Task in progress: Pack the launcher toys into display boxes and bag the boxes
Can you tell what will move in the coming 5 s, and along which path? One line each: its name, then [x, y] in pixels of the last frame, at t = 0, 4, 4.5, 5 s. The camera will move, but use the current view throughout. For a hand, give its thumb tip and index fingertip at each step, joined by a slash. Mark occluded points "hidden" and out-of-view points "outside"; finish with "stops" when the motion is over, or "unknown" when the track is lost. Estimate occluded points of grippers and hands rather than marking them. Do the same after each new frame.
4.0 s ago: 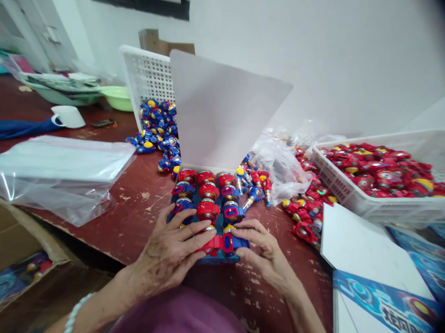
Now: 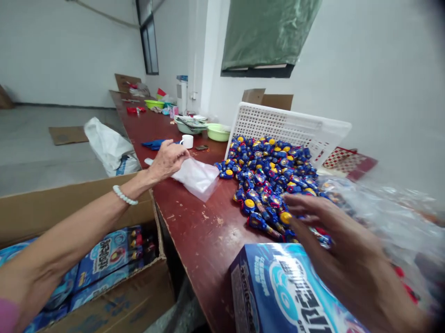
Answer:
blue display box filled with launcher toys: [289, 291] outside outside outside
clear plastic bag: [195, 177] [340, 251] stops
left hand: [188, 157]/[189, 162] [293, 266]/[280, 236] [278, 278]/[276, 258] [275, 252]/[271, 260]

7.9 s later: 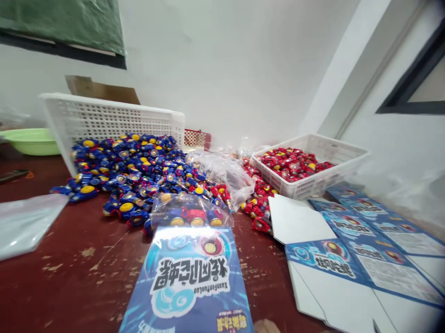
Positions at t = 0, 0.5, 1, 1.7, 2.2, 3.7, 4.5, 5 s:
blue display box filled with launcher toys: hidden [179, 267] [183, 250] [191, 258] [193, 253] [182, 243] stops
clear plastic bag: hidden [181, 241] [186, 194] [180, 203] [181, 201] [178, 210] hidden hidden

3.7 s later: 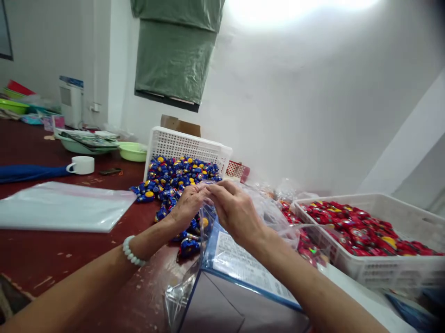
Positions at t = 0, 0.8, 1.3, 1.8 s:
right hand: [211, 196]/[202, 191] outside unknown

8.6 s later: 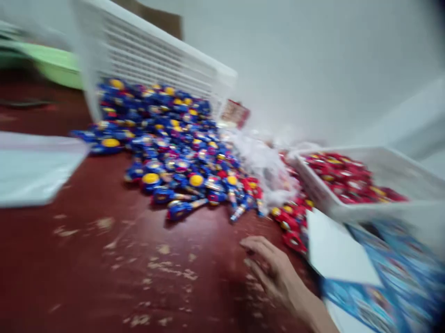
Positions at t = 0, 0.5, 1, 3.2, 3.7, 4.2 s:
flat blue and white display box blank: [362, 291] [362, 291] [405, 325] [398, 315] [418, 305] outside
right hand: [252, 260]/[243, 248] [339, 294]/[364, 283] [355, 328]/[373, 305] outside outside outside

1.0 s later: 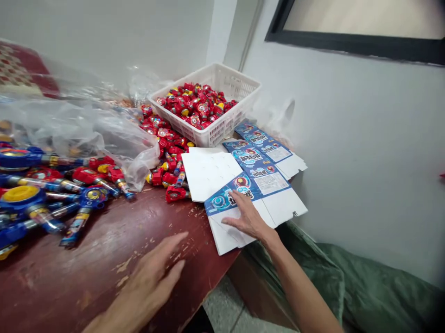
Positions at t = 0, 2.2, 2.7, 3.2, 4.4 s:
flat blue and white display box blank: [242, 191] [244, 185] [244, 174] [254, 176] [222, 165]
right hand: [222, 220]/[229, 194] [279, 214]/[272, 205] [294, 205]/[284, 198] [305, 186]/[293, 183] [252, 163]/[233, 159]

